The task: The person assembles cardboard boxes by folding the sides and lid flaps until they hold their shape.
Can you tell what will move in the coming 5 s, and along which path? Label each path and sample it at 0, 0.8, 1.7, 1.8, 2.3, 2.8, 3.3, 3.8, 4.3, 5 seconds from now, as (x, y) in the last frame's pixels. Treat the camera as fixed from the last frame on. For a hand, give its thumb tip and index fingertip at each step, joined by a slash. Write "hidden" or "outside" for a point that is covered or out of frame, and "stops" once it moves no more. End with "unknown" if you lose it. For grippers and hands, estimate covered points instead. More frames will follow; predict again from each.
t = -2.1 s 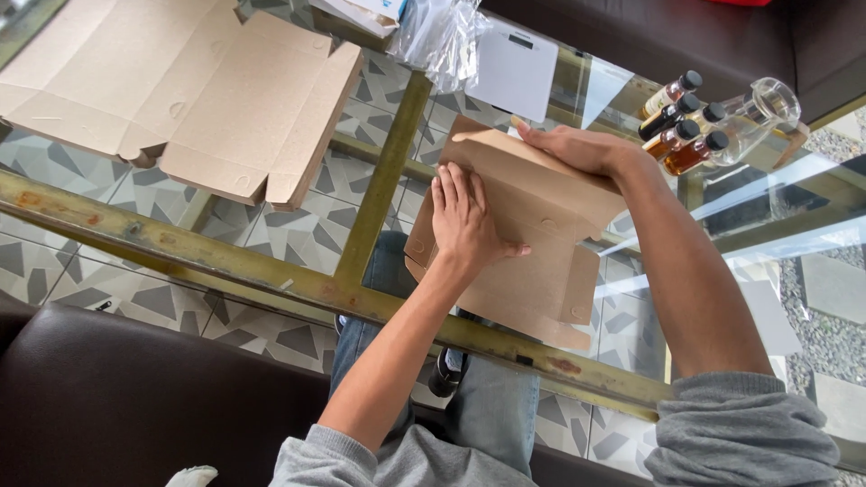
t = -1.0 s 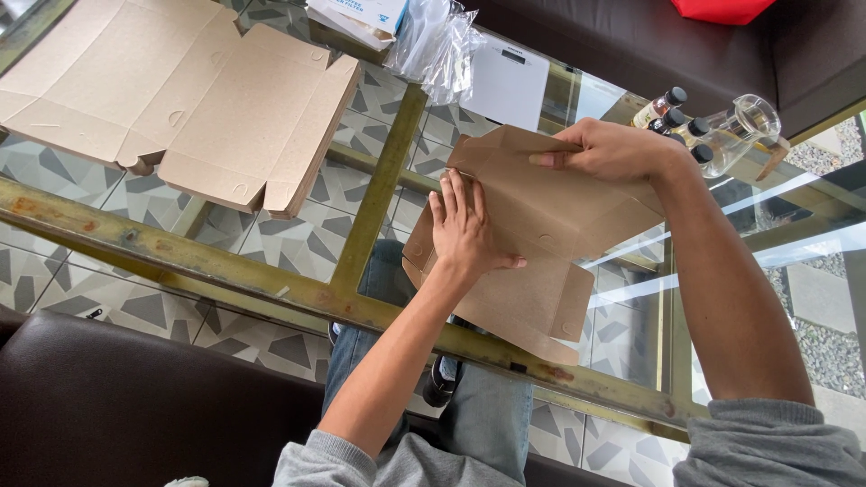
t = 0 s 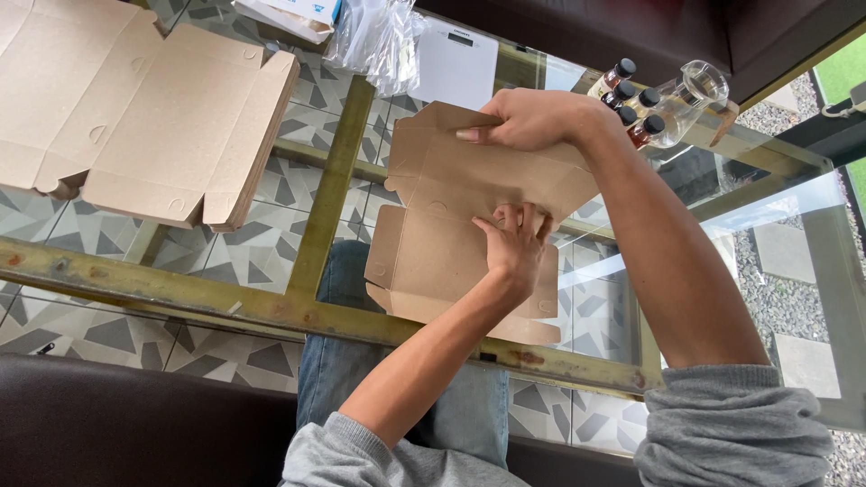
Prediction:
brown cardboard box blank: (474, 221) (476, 224) (483, 243) (482, 243) (488, 250) (490, 249) (484, 250) (479, 260) (488, 265) (482, 246)
left hand: (523, 260)/(544, 217) (505, 254)/(529, 215) (488, 263)/(476, 222) (489, 263)/(471, 226) (494, 263)/(475, 204) (492, 263)/(477, 205) (489, 263)/(470, 225) (506, 280)/(479, 253) (479, 281)/(475, 283) (473, 216)/(466, 182)
right hand: (463, 135)/(488, 154) (466, 148)/(477, 173) (450, 180)/(459, 195) (450, 182)/(461, 199) (451, 141)/(467, 187) (441, 159)/(478, 189) (442, 180)/(472, 198) (450, 228)/(469, 196) (475, 245)/(474, 201) (481, 221)/(490, 185)

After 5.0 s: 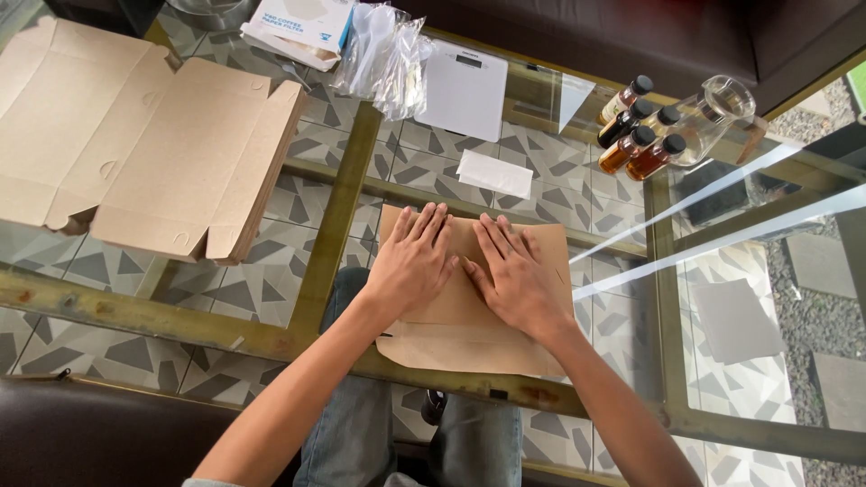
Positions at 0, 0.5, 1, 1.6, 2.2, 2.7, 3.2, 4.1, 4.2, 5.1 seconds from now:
left hand: (457, 260)/(452, 223) (455, 266)/(459, 223) (457, 270)/(460, 234) (465, 285)/(470, 233) (464, 283)/(460, 228) (464, 285)/(459, 231) (463, 287)/(451, 227) (471, 291)/(472, 232) stops
right hand: (464, 266)/(475, 227) (465, 278)/(466, 231) (469, 286)/(474, 238) (470, 289)/(478, 236) (471, 288)/(487, 231) (472, 287)/(486, 232) (475, 285)/(498, 229) (475, 284)/(477, 235) (474, 284)/(476, 236) (474, 283)/(484, 232)

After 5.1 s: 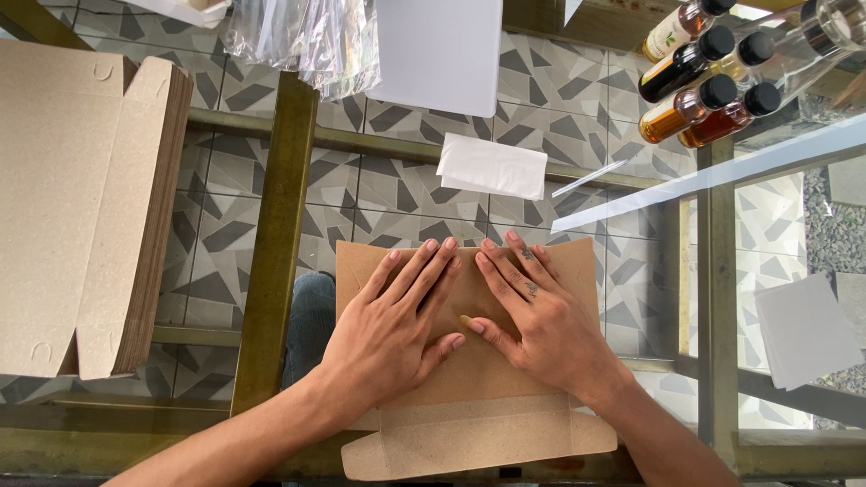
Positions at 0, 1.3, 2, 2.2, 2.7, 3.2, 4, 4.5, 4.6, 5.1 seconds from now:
brown cardboard box blank: (470, 357) (470, 362) (470, 356) (471, 355) (473, 353) (472, 354) (472, 352) (470, 336) (469, 335) (462, 335)
left hand: (465, 337)/(461, 257) (471, 352)/(452, 255) (478, 375)/(468, 264) (479, 370)/(464, 260) (479, 363)/(456, 258) (475, 355)/(440, 252) (466, 339)/(430, 241) (413, 258)/(397, 212) (394, 243)/(387, 207) (319, 344)/(362, 218)
right hand: (471, 323)/(480, 254) (471, 333)/(500, 248) (468, 327)/(470, 263) (470, 326)/(480, 256) (472, 323)/(486, 254) (473, 326)/(497, 252) (480, 325)/(519, 240) (540, 251)/(551, 220) (567, 233)/(567, 209) (593, 275)/(574, 232)

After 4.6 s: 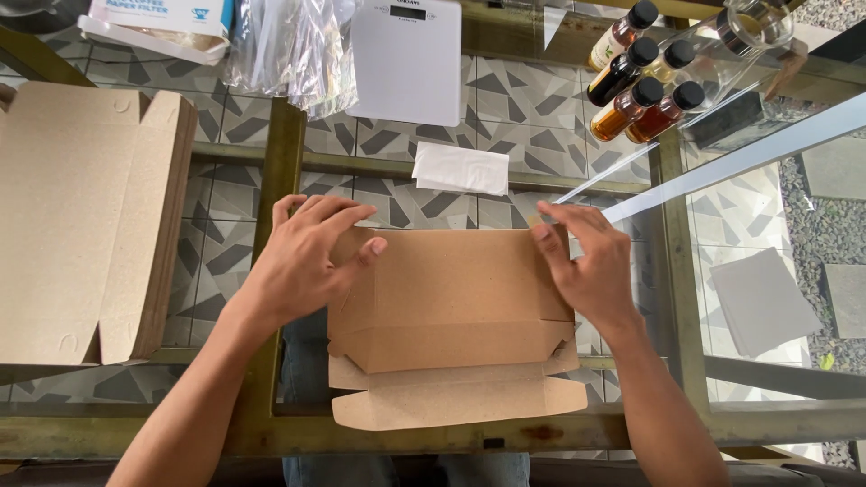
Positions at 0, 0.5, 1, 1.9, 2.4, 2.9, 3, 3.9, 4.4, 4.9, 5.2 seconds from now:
brown cardboard box blank: (453, 325) (448, 327) (443, 310) (427, 352) (430, 338) (437, 342) (462, 341) (447, 353) (444, 364) (437, 361) (435, 354)
left hand: (380, 245)/(373, 215) (317, 342)/(352, 226) (316, 303)/(348, 234) (383, 469)/(363, 399) (421, 369)/(396, 282) (430, 389)/(384, 282) (421, 393)/(376, 280) (369, 414)/(364, 340) (385, 413)/(356, 343) (359, 383)/(337, 313) (332, 336)/(326, 301)
right hand: (533, 226)/(534, 208) (564, 265)/(544, 228) (548, 300)/(530, 253) (554, 393)/(563, 370) (499, 400)/(507, 369) (495, 388)/(502, 367) (508, 382)/(515, 360) (562, 353)/(543, 323) (509, 365)/(533, 325) (546, 350)/(551, 313) (546, 306)/(535, 303)

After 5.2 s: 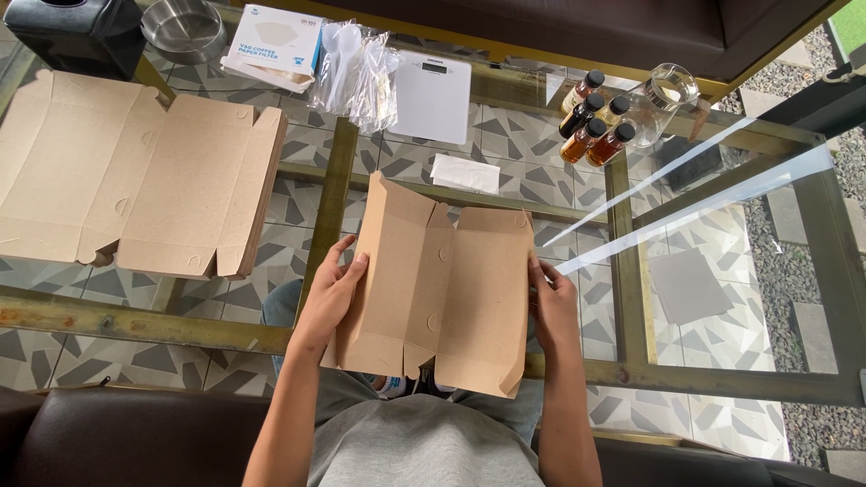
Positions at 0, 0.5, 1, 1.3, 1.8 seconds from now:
brown cardboard box blank: (438, 288) (434, 294) (430, 292) (436, 295) (459, 317)
left hand: (361, 254)/(354, 238) (362, 262)/(363, 238) (379, 222)/(383, 229) (384, 227)/(386, 224) (455, 274)/(433, 214)
right hand: (530, 257)/(522, 261) (517, 261)/(523, 251) (511, 238)/(506, 243) (514, 235)/(506, 238) (516, 271)/(477, 294)

